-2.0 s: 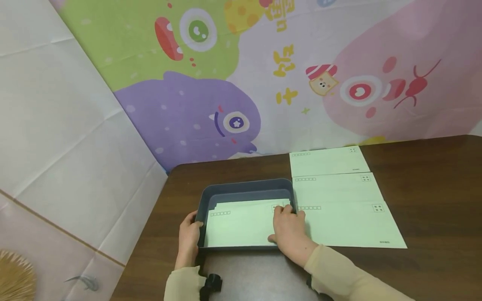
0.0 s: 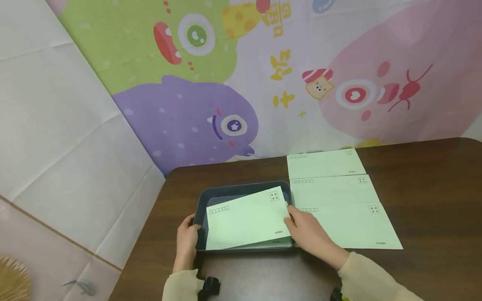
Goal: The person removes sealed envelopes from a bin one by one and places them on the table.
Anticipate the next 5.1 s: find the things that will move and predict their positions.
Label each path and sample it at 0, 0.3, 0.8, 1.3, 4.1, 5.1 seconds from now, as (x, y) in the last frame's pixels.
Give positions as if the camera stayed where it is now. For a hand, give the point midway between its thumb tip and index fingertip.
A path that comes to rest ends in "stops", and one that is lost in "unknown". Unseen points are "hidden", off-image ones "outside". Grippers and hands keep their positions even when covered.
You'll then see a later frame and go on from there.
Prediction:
pale green envelope: (249, 219) (258, 219) (288, 226) (312, 240) (360, 266) (360, 269)
right hand: (280, 214) (294, 216) (325, 227) (351, 245) (399, 275) (385, 270)

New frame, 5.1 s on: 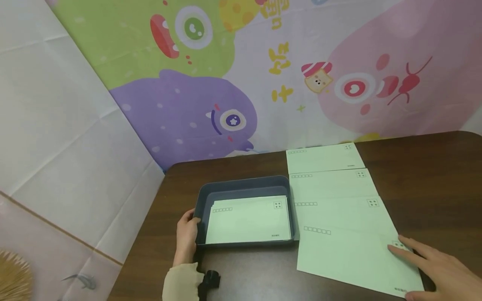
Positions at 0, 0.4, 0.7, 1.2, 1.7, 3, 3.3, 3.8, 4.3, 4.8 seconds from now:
pale green envelope: (249, 220) (249, 220) (249, 220) (249, 220) (249, 220) (249, 221) (248, 219) (248, 217) (246, 211) (246, 188)
right hand: (382, 263) (384, 269) (383, 271) (347, 244) (282, 210) (275, 208) (273, 204) (277, 200) (277, 193) (279, 176)

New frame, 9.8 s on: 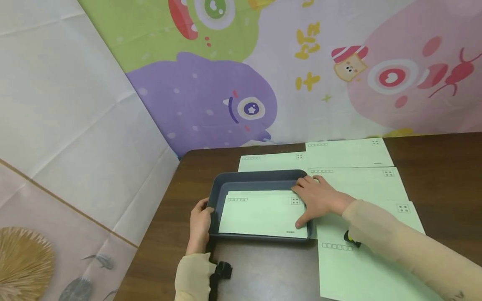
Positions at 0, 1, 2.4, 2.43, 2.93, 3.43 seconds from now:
pale green envelope: (264, 213) (262, 212) (266, 198) (267, 199) (287, 180) (338, 152)
right hand: (288, 204) (288, 200) (299, 182) (300, 181) (323, 168) (376, 151)

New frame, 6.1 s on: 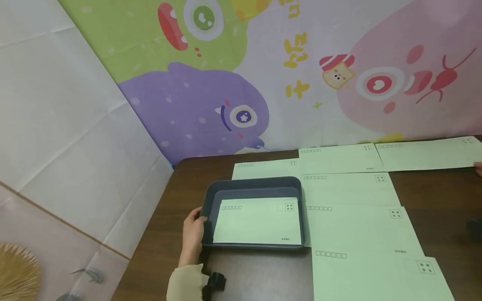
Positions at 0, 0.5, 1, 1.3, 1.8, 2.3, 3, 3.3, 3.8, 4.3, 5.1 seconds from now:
pale green envelope: (258, 221) (258, 221) (258, 221) (258, 221) (258, 221) (258, 221) (253, 227) (253, 226) (254, 226) (255, 231) (286, 211)

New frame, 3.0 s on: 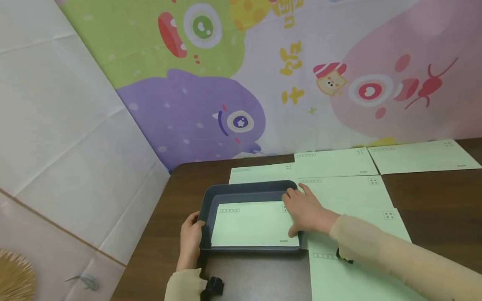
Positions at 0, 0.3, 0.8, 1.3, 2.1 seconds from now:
pale green envelope: (255, 224) (254, 224) (254, 223) (254, 223) (282, 206)
right hand: (282, 215) (282, 215) (284, 216) (286, 213) (312, 183)

